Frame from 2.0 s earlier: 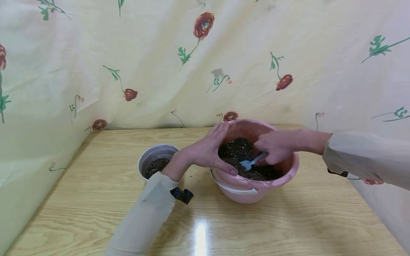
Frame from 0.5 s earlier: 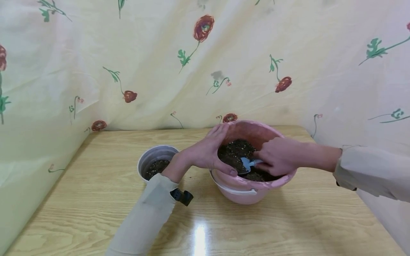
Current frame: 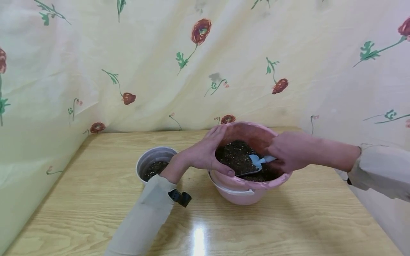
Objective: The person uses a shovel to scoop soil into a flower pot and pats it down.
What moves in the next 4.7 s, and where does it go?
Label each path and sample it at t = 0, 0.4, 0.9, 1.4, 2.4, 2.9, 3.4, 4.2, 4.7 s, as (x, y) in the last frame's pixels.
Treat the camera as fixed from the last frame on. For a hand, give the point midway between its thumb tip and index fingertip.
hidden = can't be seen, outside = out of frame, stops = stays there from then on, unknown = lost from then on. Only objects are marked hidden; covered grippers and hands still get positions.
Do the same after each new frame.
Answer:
small light-blue shovel: (257, 162) (256, 157) (255, 151) (255, 150) (257, 150) (253, 148) (252, 150) (250, 149) (243, 140)
right hand: (281, 163) (283, 155) (284, 150) (280, 153) (271, 152) (268, 148) (270, 150) (270, 148) (261, 141)

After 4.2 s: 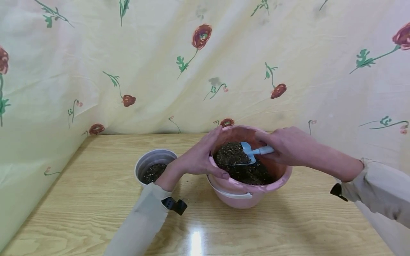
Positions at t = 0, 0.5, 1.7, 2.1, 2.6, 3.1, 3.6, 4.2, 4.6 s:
small light-blue shovel: (249, 152) (242, 144) (197, 135) (183, 140) (178, 149) (181, 150) (188, 143) (209, 131) (231, 126)
left hand: (236, 150) (223, 147) (178, 147) (165, 150) (162, 158) (163, 159) (163, 159) (162, 158) (173, 153)
right hand: (268, 152) (259, 144) (217, 134) (203, 137) (197, 143) (194, 141) (204, 133) (228, 134) (255, 118)

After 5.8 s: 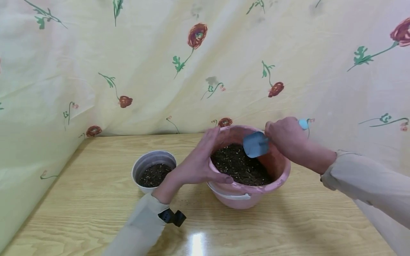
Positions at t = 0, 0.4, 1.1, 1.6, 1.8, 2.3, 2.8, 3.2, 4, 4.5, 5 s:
small light-blue shovel: (263, 141) (258, 142) (257, 146) (248, 147) (245, 146) (238, 156) (240, 165) (241, 167) (238, 165) (238, 159) (239, 157)
right hand: (286, 133) (277, 134) (286, 136) (269, 145) (265, 146) (260, 155) (256, 163) (258, 167) (253, 164) (254, 159) (256, 158)

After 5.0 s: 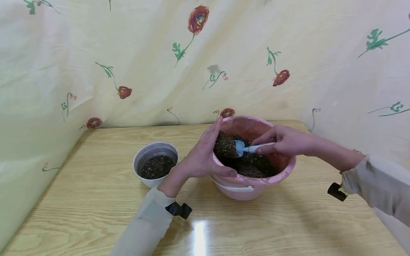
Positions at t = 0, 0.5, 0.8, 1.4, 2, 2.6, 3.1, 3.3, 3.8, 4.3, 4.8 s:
small light-blue shovel: (243, 149) (250, 145) (252, 142) (255, 140) (254, 138) (241, 130) (218, 129) (211, 128) (197, 127) (180, 131) (176, 139)
right hand: (260, 150) (269, 148) (272, 146) (274, 145) (273, 143) (262, 134) (236, 130) (229, 130) (216, 128) (199, 131) (190, 138)

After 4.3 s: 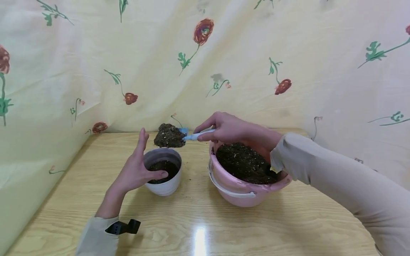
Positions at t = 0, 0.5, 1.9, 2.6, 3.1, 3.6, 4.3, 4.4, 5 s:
small light-blue shovel: (184, 137) (180, 145) (180, 147) (200, 130) (224, 123) (252, 128) (266, 138) (265, 139) (258, 142)
left hand: (162, 151) (160, 155) (162, 158) (171, 156) (190, 151) (211, 149) (233, 149) stops
right hand: (202, 137) (193, 144) (198, 143) (221, 132) (246, 127) (276, 135) (284, 144) (285, 144) (274, 145)

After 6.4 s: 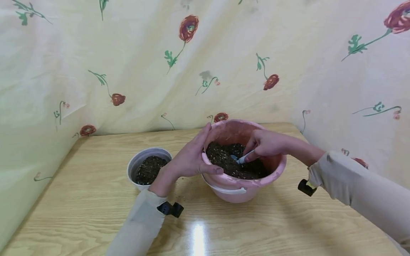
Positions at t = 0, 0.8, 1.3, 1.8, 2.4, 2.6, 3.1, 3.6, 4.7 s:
small light-blue shovel: (239, 160) (243, 151) (248, 147) (249, 140) (247, 138) (248, 137) (251, 133) (242, 132) (212, 134)
left hand: (223, 145) (223, 145) (223, 145) (222, 145) (221, 145) (220, 145) (218, 144) (208, 144) (180, 144)
right hand: (250, 161) (258, 153) (264, 150) (266, 145) (265, 142) (267, 142) (269, 135) (261, 135) (227, 133)

